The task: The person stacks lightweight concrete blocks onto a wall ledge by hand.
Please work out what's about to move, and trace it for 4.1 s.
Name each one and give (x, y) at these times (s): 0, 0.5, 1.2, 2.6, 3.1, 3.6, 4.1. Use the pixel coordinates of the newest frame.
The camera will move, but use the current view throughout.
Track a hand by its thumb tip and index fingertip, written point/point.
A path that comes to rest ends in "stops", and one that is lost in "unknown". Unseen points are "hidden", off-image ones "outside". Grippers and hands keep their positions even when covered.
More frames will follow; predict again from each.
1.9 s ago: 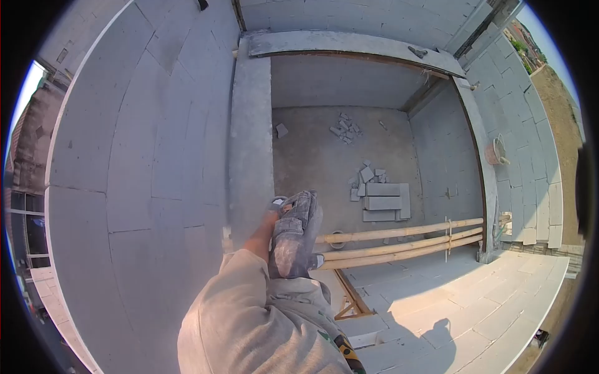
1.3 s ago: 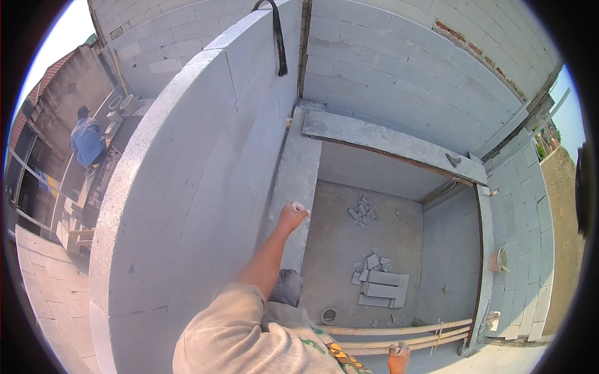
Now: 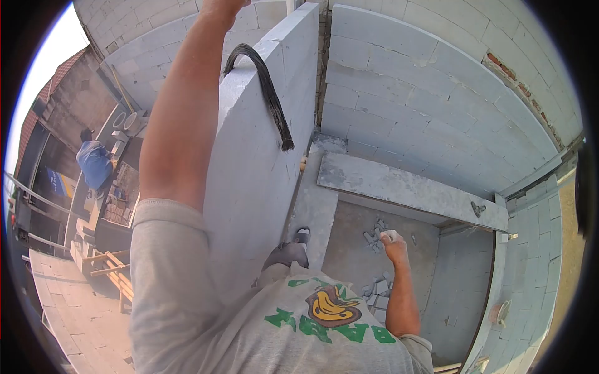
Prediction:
left hand: outside (245, 39)/(237, 47) (278, 15)/(270, 9) (476, 115)/(472, 116) (513, 142)/(510, 143) (530, 159)/(526, 159) (551, 176)/(549, 176)
right hand: (383, 235)/(386, 234) (311, 59)/(311, 61) (286, 64)/(285, 57) (466, 182)/(462, 189) (484, 213)/(481, 216) (516, 224)/(513, 228) (545, 210)/(543, 213)

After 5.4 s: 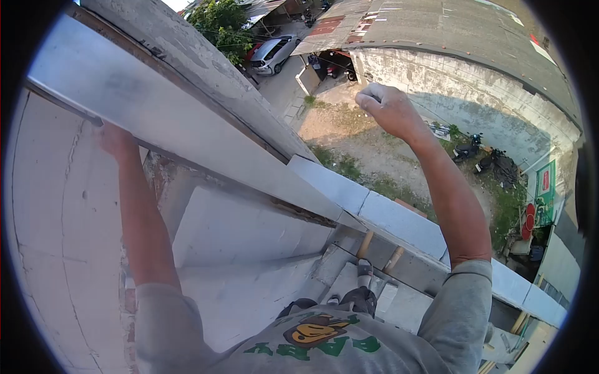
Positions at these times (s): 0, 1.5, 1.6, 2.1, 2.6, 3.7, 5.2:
thin bent metal wire: hidden (240, 106) (241, 106) (270, 107) (300, 113) (277, 102) hidden
left hand: (109, 103)/(111, 111) (112, 101)/(117, 106) (114, 98)/(119, 104) (117, 98)/(112, 108) (121, 96)/(110, 117) (115, 96)/(111, 109) (213, 45)/(247, 42)
right hand: (360, 100)/(365, 102) (255, 107)/(251, 109) (258, 109)/(251, 111) (297, 112)/(288, 111) (358, 140)/(358, 137) (293, 116)/(296, 112) (274, 89)/(267, 87)

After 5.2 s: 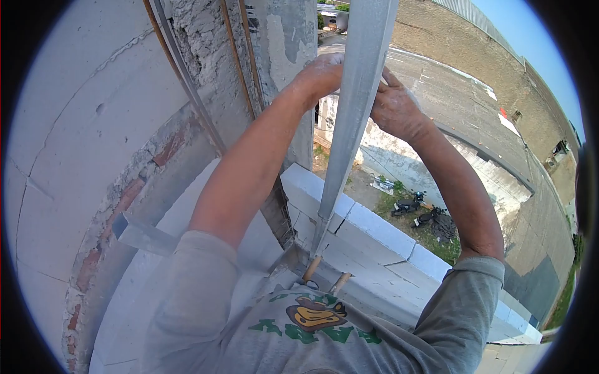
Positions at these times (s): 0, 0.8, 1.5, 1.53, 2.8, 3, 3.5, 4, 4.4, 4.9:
thin bent metal wire: hidden (267, 139) (261, 197) (260, 198) (232, 209) (231, 210) (241, 198) (230, 187) (223, 183) (216, 184)
left hand: (365, 63)/(359, 69) (236, 116)/(253, 118) (198, 175)/(214, 173) (198, 176)/(214, 175) (221, 215)/(233, 207) (221, 216)/(232, 210) (224, 216)/(235, 214) (248, 238)/(258, 236) (247, 245)/(256, 245) (246, 247)/(256, 248)
right hand: (365, 103)/(359, 100) (400, 147)/(381, 128) (372, 183)/(380, 164) (362, 186)/(370, 166) (204, 217)/(197, 200) (202, 218)/(196, 202) (190, 195)/(187, 187) (179, 181)/(183, 177) (187, 181)/(190, 177) (181, 184)/(186, 180)

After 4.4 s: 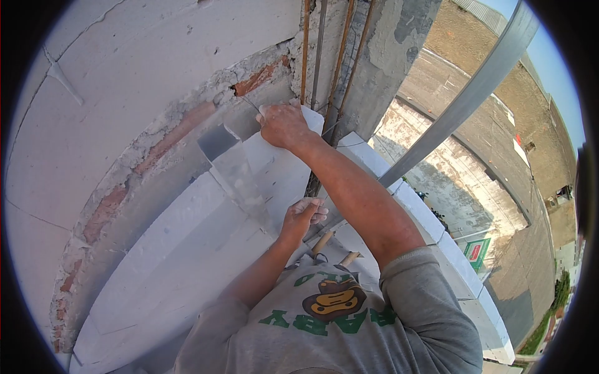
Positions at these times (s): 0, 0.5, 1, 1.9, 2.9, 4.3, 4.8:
thin bent metal wire: (292, 134) (284, 133) (289, 140) (290, 154) (290, 154) hidden hidden
left hand: (316, 201)/(322, 203) (313, 204)/(319, 207) (309, 208)/(315, 211) (326, 220)/(328, 225) (404, 262)/(397, 265) unknown
right hand: (266, 121)/(265, 118) (259, 122)/(260, 120) (256, 129)/(256, 123) (368, 226)/(379, 213) (355, 320)/(352, 322) (310, 372)/(303, 372) unknown

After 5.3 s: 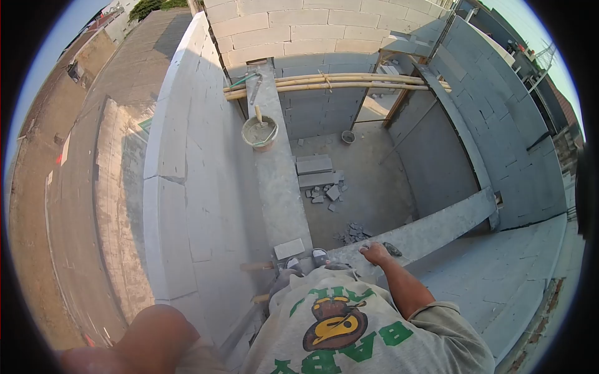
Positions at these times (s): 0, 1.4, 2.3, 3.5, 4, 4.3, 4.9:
right hand: (357, 249)/(367, 247) (366, 276)/(367, 274) (442, 282)/(437, 282) (494, 223)/(492, 224) (506, 205)/(504, 208) (506, 204)/(505, 206) (510, 210)/(508, 214)

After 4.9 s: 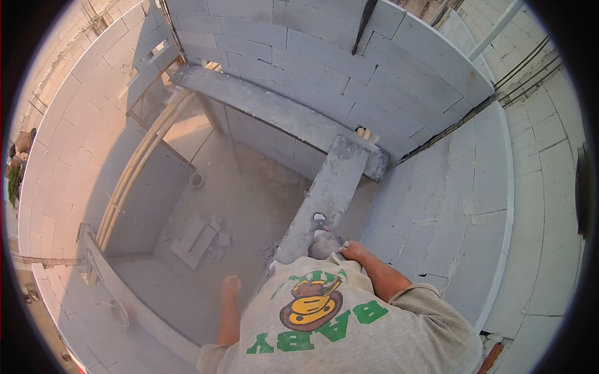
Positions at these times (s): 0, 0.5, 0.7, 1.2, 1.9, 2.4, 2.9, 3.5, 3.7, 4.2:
left hand: (235, 277)/(237, 278) (283, 204)/(281, 205) (303, 186)/(299, 188) (298, 164)/(295, 166) outside outside stops
right hand: (339, 251)/(344, 249) (395, 198)/(396, 200) (402, 187)/(402, 190) (412, 132)/(411, 137) (473, 60)/(472, 61) (456, 44)/(456, 46) stops

